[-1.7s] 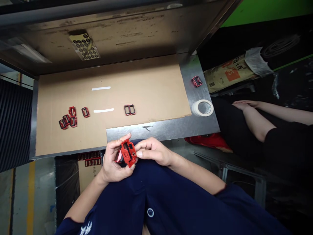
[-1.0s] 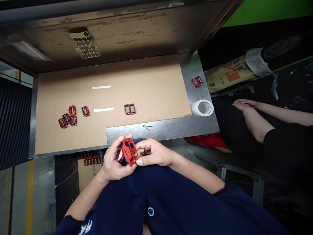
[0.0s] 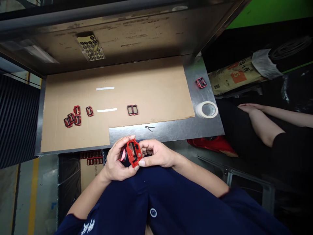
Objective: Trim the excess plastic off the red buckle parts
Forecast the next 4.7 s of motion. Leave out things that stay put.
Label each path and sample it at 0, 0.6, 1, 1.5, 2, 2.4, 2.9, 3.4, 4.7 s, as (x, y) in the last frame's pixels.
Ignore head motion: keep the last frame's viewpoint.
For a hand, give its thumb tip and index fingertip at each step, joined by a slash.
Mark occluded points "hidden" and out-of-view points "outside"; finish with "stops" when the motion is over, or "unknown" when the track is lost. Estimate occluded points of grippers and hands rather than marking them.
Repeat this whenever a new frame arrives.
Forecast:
red and black plastic buckle frame: (134, 152) (133, 150) (131, 147) (129, 145) (132, 142) (134, 142) (136, 141) (111, 129) (109, 131)
red and black plastic buckle frame: (124, 155) (123, 152) (123, 150) (121, 149) (123, 147) (125, 148) (120, 146) hidden (137, 144)
left hand: (136, 164)/(127, 138) (137, 166)/(129, 136) (136, 161)/(125, 133) (136, 157)/(124, 133) (137, 154)/(126, 130) (138, 152)/(128, 129) (128, 147)/(129, 141) (114, 135)/(111, 129) (134, 151)/(136, 131)
right hand: (139, 165)/(136, 156) (138, 166)/(138, 156) (137, 162)/(136, 151) (138, 154)/(130, 148) (139, 151)/(133, 142) (139, 152)/(137, 141) (142, 139)/(140, 129) (138, 137)/(137, 128) (133, 157)/(136, 143)

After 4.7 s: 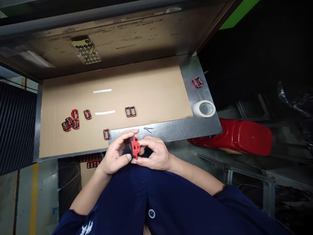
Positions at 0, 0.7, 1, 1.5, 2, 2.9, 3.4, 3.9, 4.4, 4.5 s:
left hand: (131, 155)/(134, 134) (136, 162)/(134, 136) (136, 161)/(134, 133) (121, 143)/(126, 141) (139, 160)/(132, 137) (140, 159)/(131, 136) (139, 159)/(132, 135) (135, 155)/(130, 132) (135, 152)/(124, 130) (136, 153)/(124, 130)
right hand: (131, 160)/(134, 147) (140, 165)/(136, 147) (138, 155)/(137, 151) (135, 157)/(134, 155) (136, 154)/(134, 156) (137, 153)/(135, 156) (137, 152)/(135, 154) (143, 144)/(135, 146) stops

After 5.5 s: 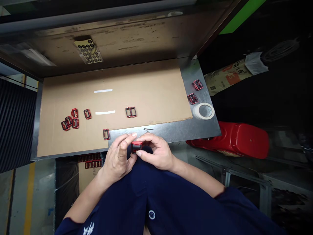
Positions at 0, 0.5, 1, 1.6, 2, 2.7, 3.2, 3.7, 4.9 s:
red and black plastic buckle frame: (137, 146) (137, 148) (136, 143) (127, 143) (135, 147) (139, 150) (139, 151) (139, 151) (135, 147)
small dark metal snips: (148, 130) (148, 130) (148, 130) (148, 130) (149, 129) (150, 152) (151, 153) (152, 153) (147, 148)
left hand: (132, 150)/(124, 143) (139, 155)/(125, 133) (138, 154)/(132, 130) (133, 152)/(128, 135) (137, 156)/(134, 135) (139, 160)/(132, 135) (138, 161)/(132, 136) (139, 161)/(132, 136) (136, 157)/(124, 133)
right hand: (137, 152)/(137, 142) (140, 145)/(135, 139) (136, 150)/(134, 141) (145, 136)/(143, 130) (150, 132)/(150, 129) (148, 161)/(148, 161) (148, 162)/(149, 163) (148, 162)/(149, 163) (148, 153)/(146, 154)

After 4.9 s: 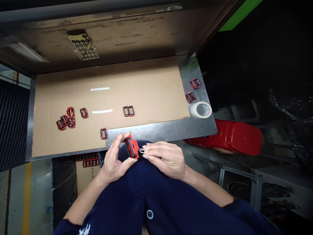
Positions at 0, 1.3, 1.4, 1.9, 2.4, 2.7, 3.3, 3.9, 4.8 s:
red and black plastic buckle frame: (104, 134) (104, 134) (104, 134) (104, 134) (104, 134) (99, 135) (117, 151) (123, 149) (129, 151)
red and black plastic buckle frame: (132, 148) (94, 133) (92, 132) (97, 131) (96, 133) (95, 134) (110, 156) (119, 160) (118, 155)
small dark metal snips: (144, 151) (145, 131) (145, 130) (145, 131) (145, 131) (145, 131) (143, 129) stops
right hand: (145, 154)/(144, 155) (146, 133)/(145, 132) (146, 133)/(145, 132) (147, 133)/(146, 133) (147, 133)/(146, 133) (147, 133)/(146, 133) (135, 143)/(133, 139) (131, 147)/(130, 148) (129, 145)/(126, 140)

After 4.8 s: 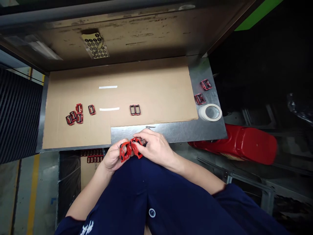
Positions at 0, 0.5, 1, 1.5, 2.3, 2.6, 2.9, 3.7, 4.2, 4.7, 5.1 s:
red and black plastic buckle frame: (137, 147) (135, 141) (133, 139) (134, 147) (137, 153) (137, 154) (137, 156) stops
red and black plastic buckle frame: (125, 151) (128, 153) (130, 153) (132, 162) (134, 168) (134, 170) (135, 172) stops
left hand: (128, 147)/(126, 149) (129, 146)/(127, 149) (129, 146)/(128, 149) (130, 159)/(129, 160) (132, 163)/(131, 165) (133, 165)/(131, 167) (135, 166)/(132, 168) stops
right hand: (136, 142)/(133, 137) (134, 140)/(133, 133) (136, 136)/(134, 130) (137, 147)/(131, 148) (140, 153)/(140, 160) (139, 154)/(140, 160) (139, 156)/(139, 161) (144, 158)/(138, 162) (145, 158)/(141, 163) (145, 157)/(140, 161) (147, 156)/(144, 163)

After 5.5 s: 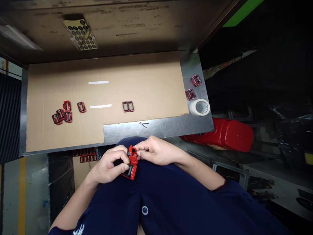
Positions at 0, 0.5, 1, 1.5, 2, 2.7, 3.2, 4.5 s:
right hand: (141, 154)/(140, 161) (139, 154)/(138, 161) (136, 151)/(140, 160) (136, 151)/(144, 158) (139, 153)/(144, 160) (137, 151)/(142, 158) (136, 152)/(139, 161) (138, 159)/(132, 156)

